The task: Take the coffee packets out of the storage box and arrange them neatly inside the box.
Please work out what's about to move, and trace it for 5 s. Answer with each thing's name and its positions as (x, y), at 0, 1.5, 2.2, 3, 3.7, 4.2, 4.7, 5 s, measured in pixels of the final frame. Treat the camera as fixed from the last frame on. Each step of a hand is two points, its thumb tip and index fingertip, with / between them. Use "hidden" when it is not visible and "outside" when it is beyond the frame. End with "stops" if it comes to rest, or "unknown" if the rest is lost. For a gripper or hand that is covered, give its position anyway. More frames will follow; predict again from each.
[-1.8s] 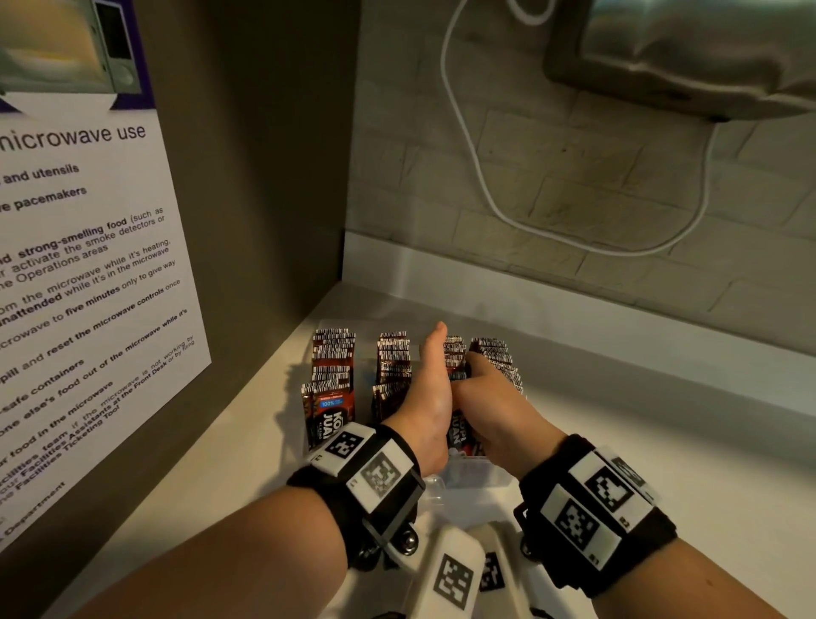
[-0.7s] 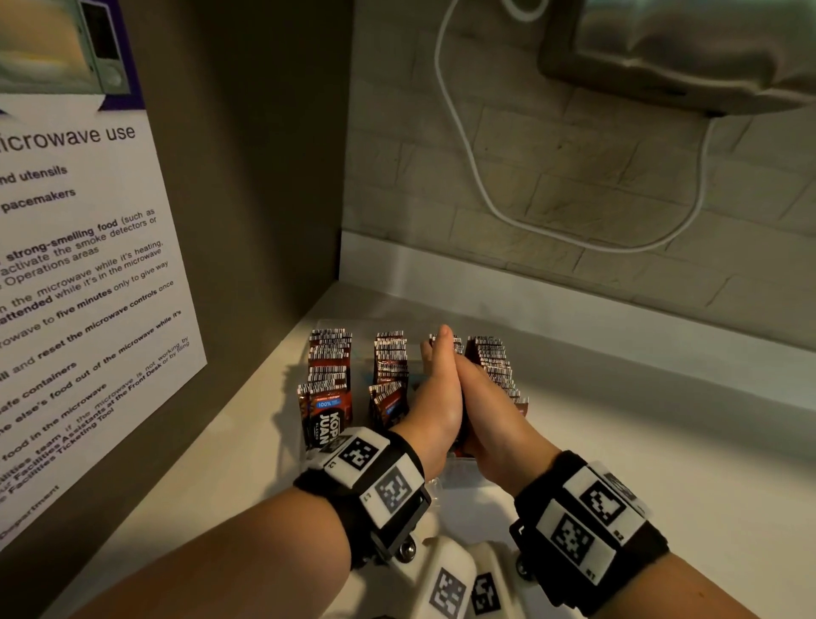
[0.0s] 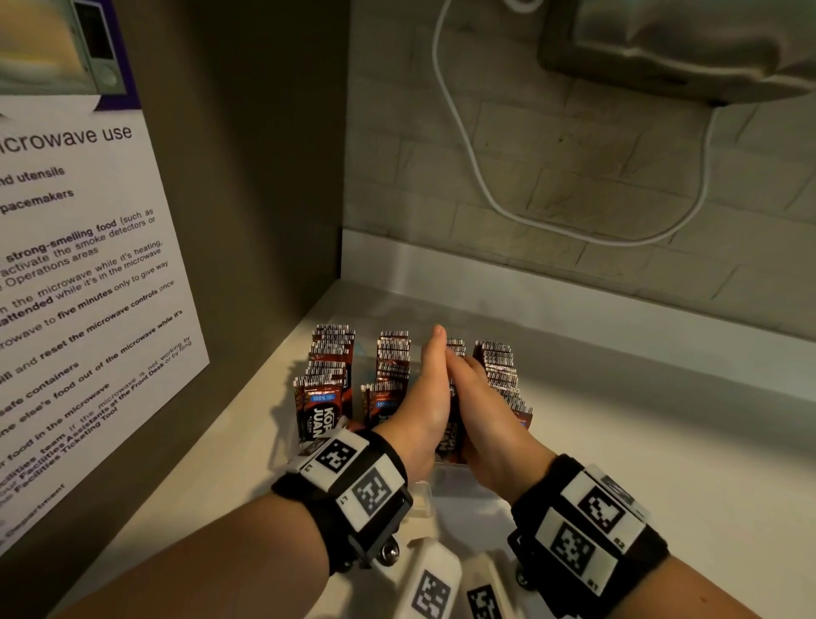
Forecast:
red and black coffee packet: hidden hidden hidden hidden hidden hidden (373, 328) (349, 363)
stack of red and black coffee packets: (453, 389) (433, 378) stops
left hand: (453, 325)/(474, 358) (321, 406)/(327, 357) (303, 398)/(303, 357) (321, 431)/(347, 394) (333, 421)/(340, 359) (350, 433)/(337, 362) (337, 443)/(337, 369) (334, 437)/(344, 373)
right hand: (439, 342)/(450, 346) (311, 445)/(330, 458) (344, 380)/(344, 380) (333, 410)/(340, 370) (323, 401)/(338, 373) (330, 390)/(335, 356) (375, 323)/(359, 313) (345, 371)/(336, 335)

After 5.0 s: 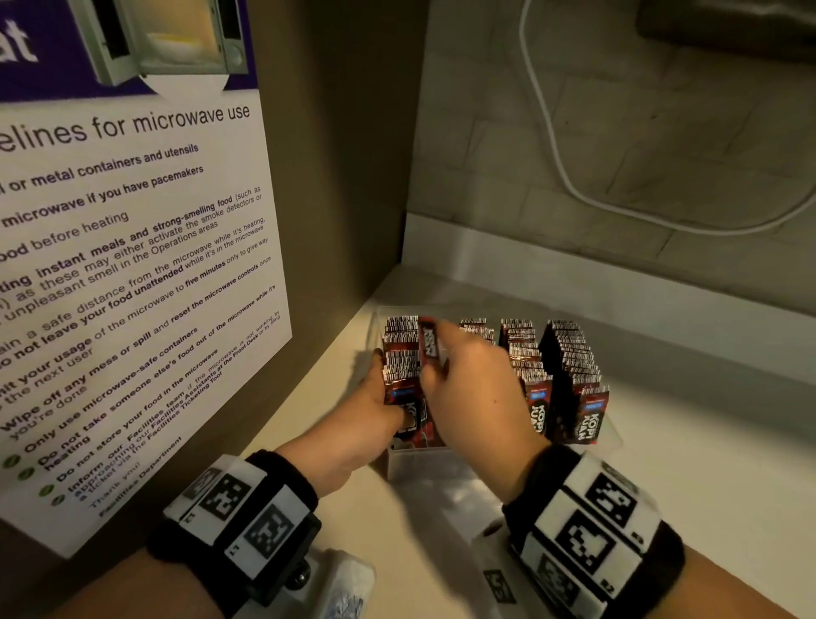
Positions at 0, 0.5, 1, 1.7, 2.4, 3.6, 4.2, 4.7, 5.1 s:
red and black coffee packet: (428, 347) (408, 381) (410, 391) (406, 386) (414, 415) hidden hidden hidden hidden
stack of red and black coffee packets: (477, 332) (477, 332) (477, 332) (477, 332) (477, 332) (473, 362) (473, 363) (477, 374) (472, 345)
left hand: (407, 419)/(417, 357) (402, 422)/(403, 345) (400, 429)/(410, 348) (394, 414)/(405, 343) (403, 425)/(395, 338) (461, 294)/(464, 330) (467, 311)/(484, 331) (469, 295)/(491, 324) (495, 285)/(499, 296)
right hand: (425, 354)/(416, 318) (412, 384)/(423, 319) (408, 413)/(412, 405) (396, 420)/(390, 382) (416, 406)/(396, 378) (455, 400)/(460, 361) (452, 392)/(470, 325) (475, 374)/(481, 315) (558, 374)/(553, 381)

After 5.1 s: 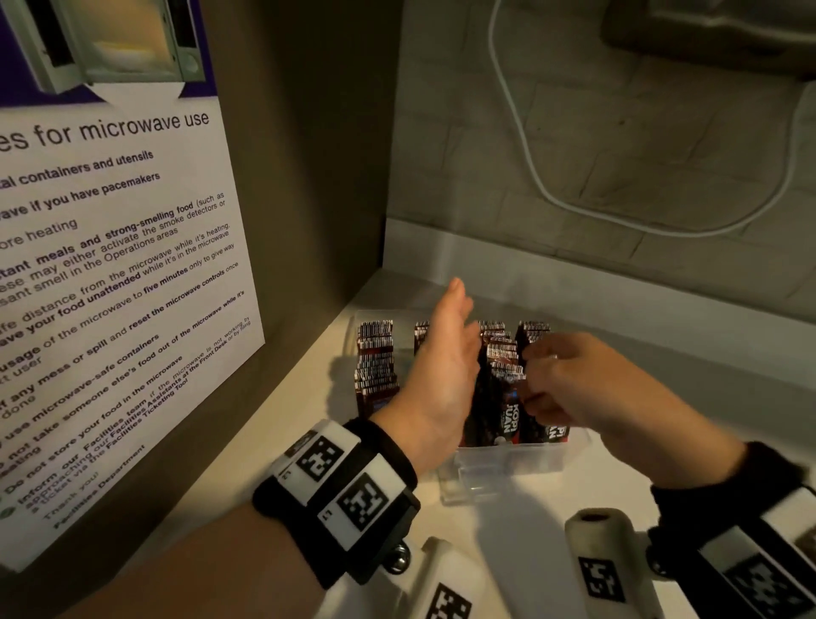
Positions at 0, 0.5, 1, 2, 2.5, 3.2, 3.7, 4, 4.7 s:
stack of red and black coffee packets: (421, 338) (421, 338) (421, 338) (421, 338) (421, 338) (421, 338) (421, 338) (448, 387) (448, 385)
stack of red and black coffee packets: (500, 383) (503, 364) (500, 365) (510, 384) (496, 382) stops
left hand: (461, 288)/(470, 299) (502, 291)/(499, 326) (490, 308)/(487, 336) (511, 279)/(534, 296) (462, 385)/(466, 323) (400, 397)/(386, 291) (403, 367)/(367, 307) (446, 309)/(463, 313) (463, 306)/(469, 312)
right hand: (526, 375)/(521, 382) (495, 403)/(498, 381) (475, 394)/(480, 353) (510, 358)/(512, 296) (509, 379)/(534, 315) (560, 411)/(562, 388) (498, 375)/(496, 338) (435, 340)/(462, 312) (468, 300)/(449, 308)

